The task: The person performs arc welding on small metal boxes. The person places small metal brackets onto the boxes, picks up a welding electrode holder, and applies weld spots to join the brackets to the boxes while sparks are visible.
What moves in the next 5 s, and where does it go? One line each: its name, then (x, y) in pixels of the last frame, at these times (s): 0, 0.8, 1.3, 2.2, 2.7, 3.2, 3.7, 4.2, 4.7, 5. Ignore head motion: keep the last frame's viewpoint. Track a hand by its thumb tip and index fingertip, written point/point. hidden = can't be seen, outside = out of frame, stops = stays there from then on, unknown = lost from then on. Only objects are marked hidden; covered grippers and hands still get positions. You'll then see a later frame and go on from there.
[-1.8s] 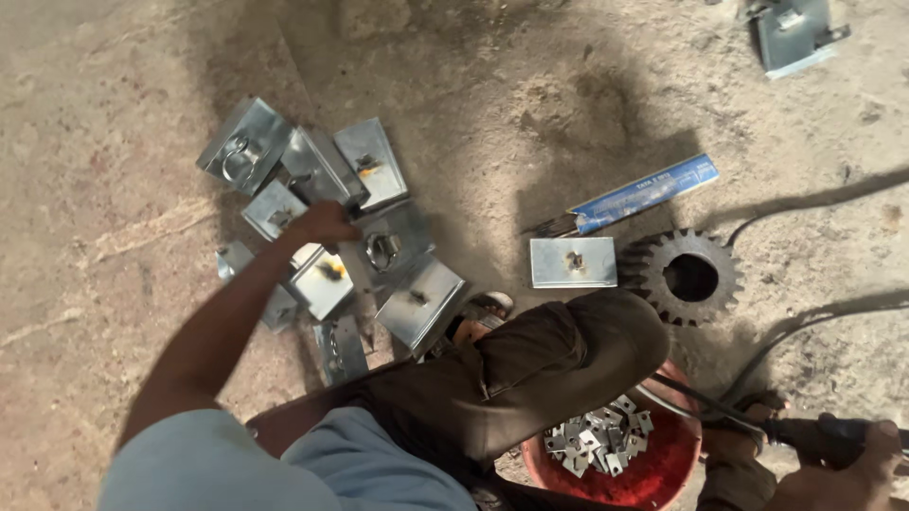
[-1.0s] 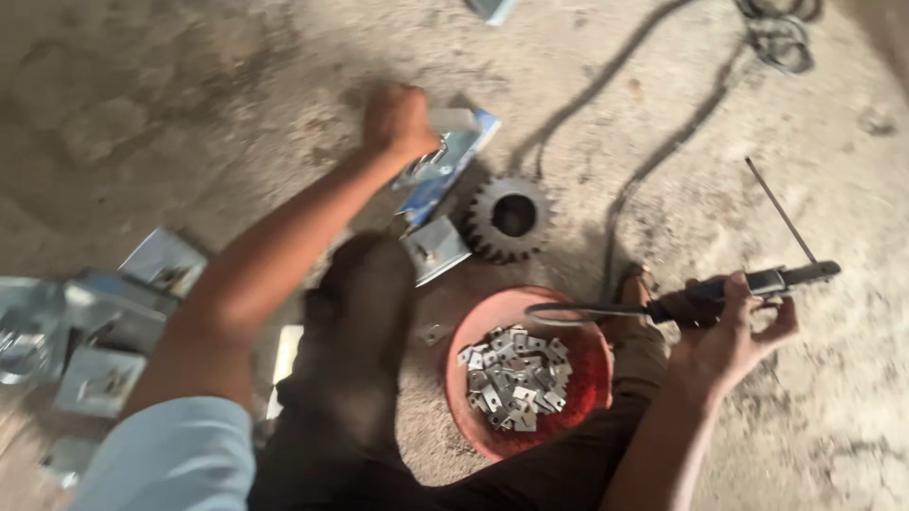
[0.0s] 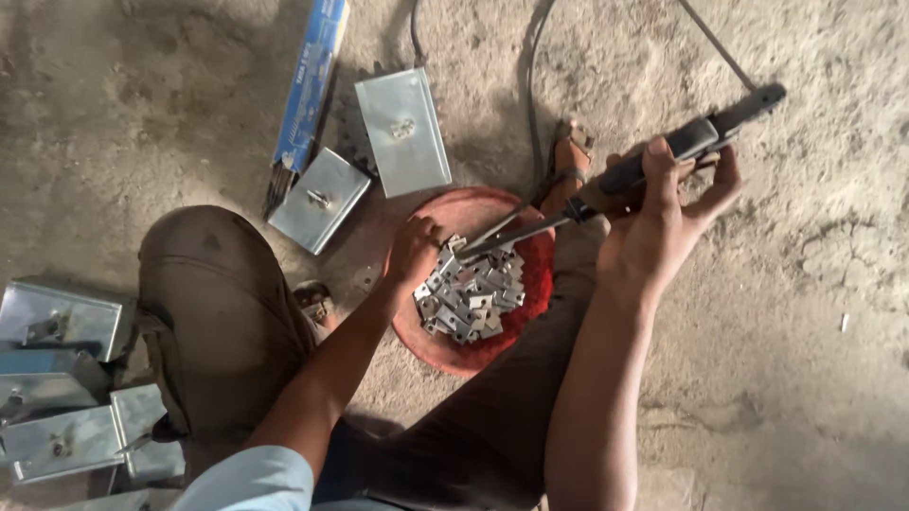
welding electrode holder with rod: (673, 153) (552, 149) (429, 150) (428, 150) (421, 152) (415, 163) (427, 165) (425, 160) (427, 156) (441, 146)
small metal bracket with hole: hidden (363, 187) (377, 89) (383, 100) (373, 92) hidden hidden hidden hidden hidden
left hand: (435, 239)/(440, 235) (354, 185)/(347, 189) (370, 93)/(370, 96) (364, 110)/(363, 111) (360, 104)/(356, 108) (361, 103)/(358, 107) (358, 102)/(357, 108) (349, 97)/(351, 104) (344, 96)/(348, 106) (340, 97)/(346, 108)
right hand: (657, 152)/(723, 145) (520, 154)/(585, 128) (394, 166)/(455, 135) (388, 172)/(445, 137) (382, 176)/(438, 137) (388, 174)/(406, 138) (399, 180)/(424, 152) (390, 176)/(440, 148) (390, 177)/(435, 140) (408, 163)/(459, 127)

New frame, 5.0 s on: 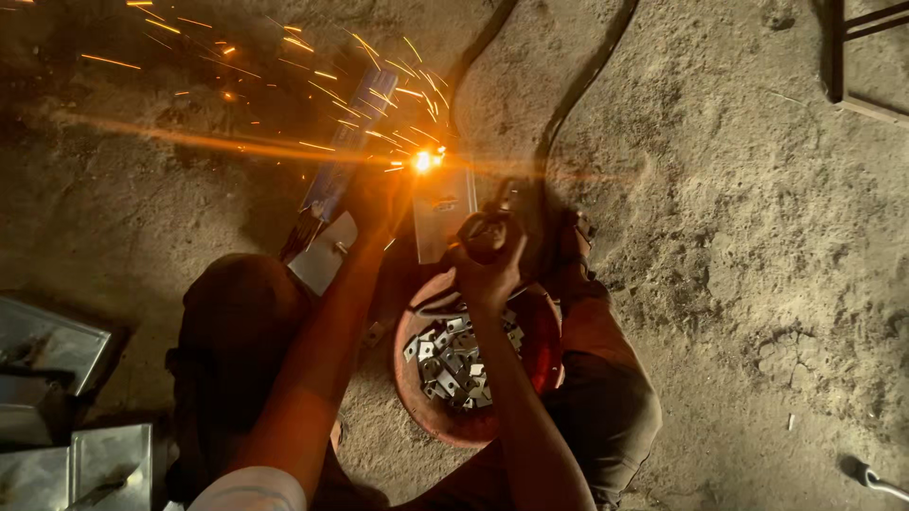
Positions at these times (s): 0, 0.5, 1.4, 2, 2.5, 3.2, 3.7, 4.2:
metal box with ring handle: (445, 209) (445, 209) (397, 214) (400, 209) hidden hidden hidden hidden
welding electrode holder with rod: (489, 230) (567, 239) (481, 262) (465, 255) (470, 267) stops
small metal bracket with hole: hidden (414, 174) (430, 196) (436, 192) hidden hidden hidden hidden
left hand: (384, 174)/(384, 183) (384, 220)/(388, 229) (357, 170)/(355, 180) (363, 171)/(359, 173) (358, 181)/(352, 171) (338, 182)/(336, 173) stops
right hand: (457, 241)/(506, 216) (535, 248)/(592, 231) (444, 285)/(498, 249) (436, 280)/(488, 238) (441, 277)/(469, 239) (447, 277)/(461, 258) (438, 278)/(459, 257) (439, 276)/(461, 249)

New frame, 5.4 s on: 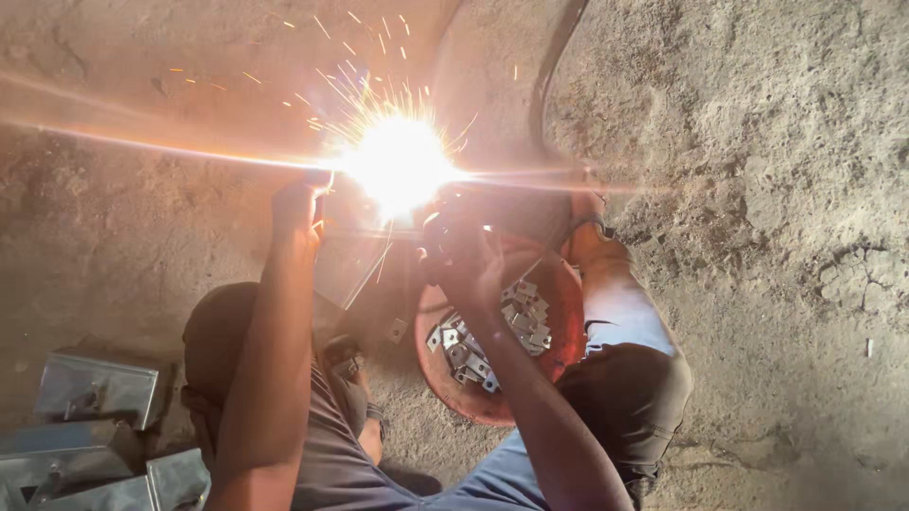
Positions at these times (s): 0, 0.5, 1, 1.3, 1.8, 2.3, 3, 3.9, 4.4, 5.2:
metal box with ring handle: hidden (373, 202) (391, 200) (439, 207) (469, 188) stops
welding electrode holder with rod: (454, 231) (495, 198) (656, 192) (732, 213) (760, 221) (796, 260) (781, 265) (774, 271) stops
small metal bracket with hole: hidden hidden (435, 180) (494, 232) (506, 203) stops
left hand: (328, 177)/(324, 170) (322, 177)/(320, 180) (364, 178)/(354, 174) (428, 166)/(429, 159) (400, 132)/(386, 123) (490, 327)/(486, 299) (476, 288)/(475, 287) (494, 338)/(481, 312) (514, 396)/(501, 382) (490, 318)/(501, 299)
right hand: (421, 255)/(448, 211) (469, 225)/(512, 183) (622, 206)/(692, 184) (712, 210)/(779, 202) (750, 216)/(804, 213) (809, 246)/(843, 248) (795, 254)/(825, 249) (790, 265)/(818, 258) (791, 259)/(824, 252) (788, 261)/(817, 249)

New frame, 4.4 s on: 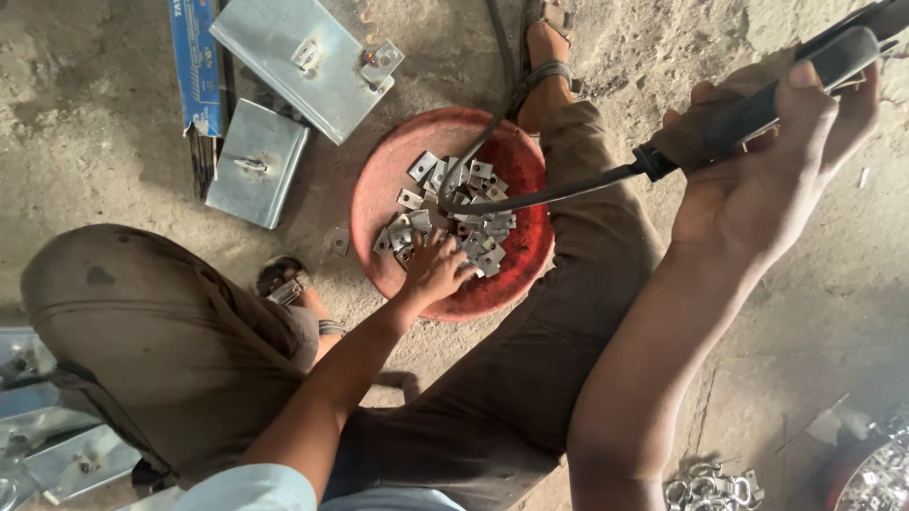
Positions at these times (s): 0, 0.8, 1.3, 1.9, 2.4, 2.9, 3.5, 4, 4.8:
welding electrode holder with rod: (767, 102) (765, 109) (807, 133) (800, 130) (795, 134) (802, 135) (831, 134) stops
left hand: (473, 269)/(459, 255) (430, 193)/(437, 170) (462, 246)/(476, 222) (428, 191)/(440, 164) (409, 200)/(427, 187) (403, 157)/(422, 146) (421, 181)/(428, 157) (407, 153)/(425, 141) (450, 199)/(461, 175)
right hand: (796, 93)/(853, 61) (790, 96)/(841, 58) (860, 128)/(862, 112) (872, 128)/(857, 107) (864, 131)/(860, 104) (883, 145)/(825, 106) (894, 131)/(865, 121) (853, 133)/(853, 153) (881, 146)/(857, 119)

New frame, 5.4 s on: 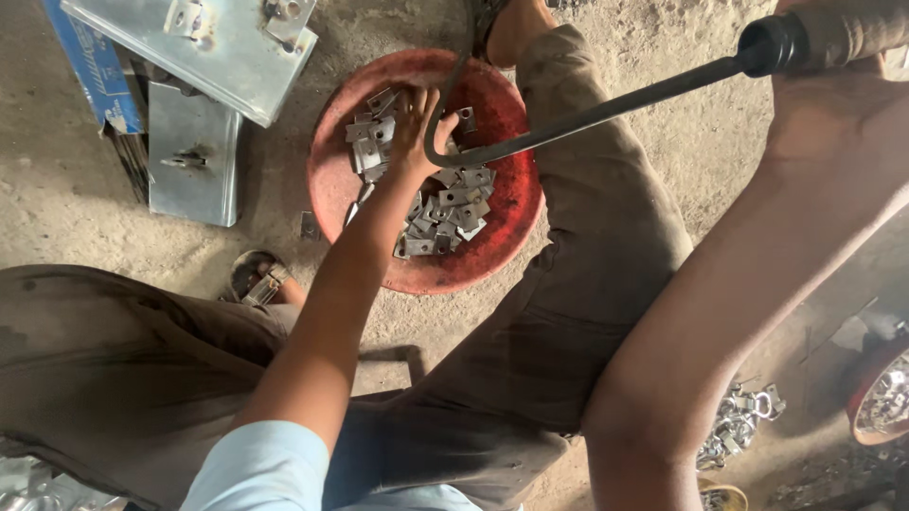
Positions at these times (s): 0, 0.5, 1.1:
welding electrode holder with rod: (841, 31) (843, 11) outside
left hand: (448, 132)/(449, 119) (460, 144)/(459, 139) (407, 141)/(409, 135)
right hand: outside/(867, 11) outside outside

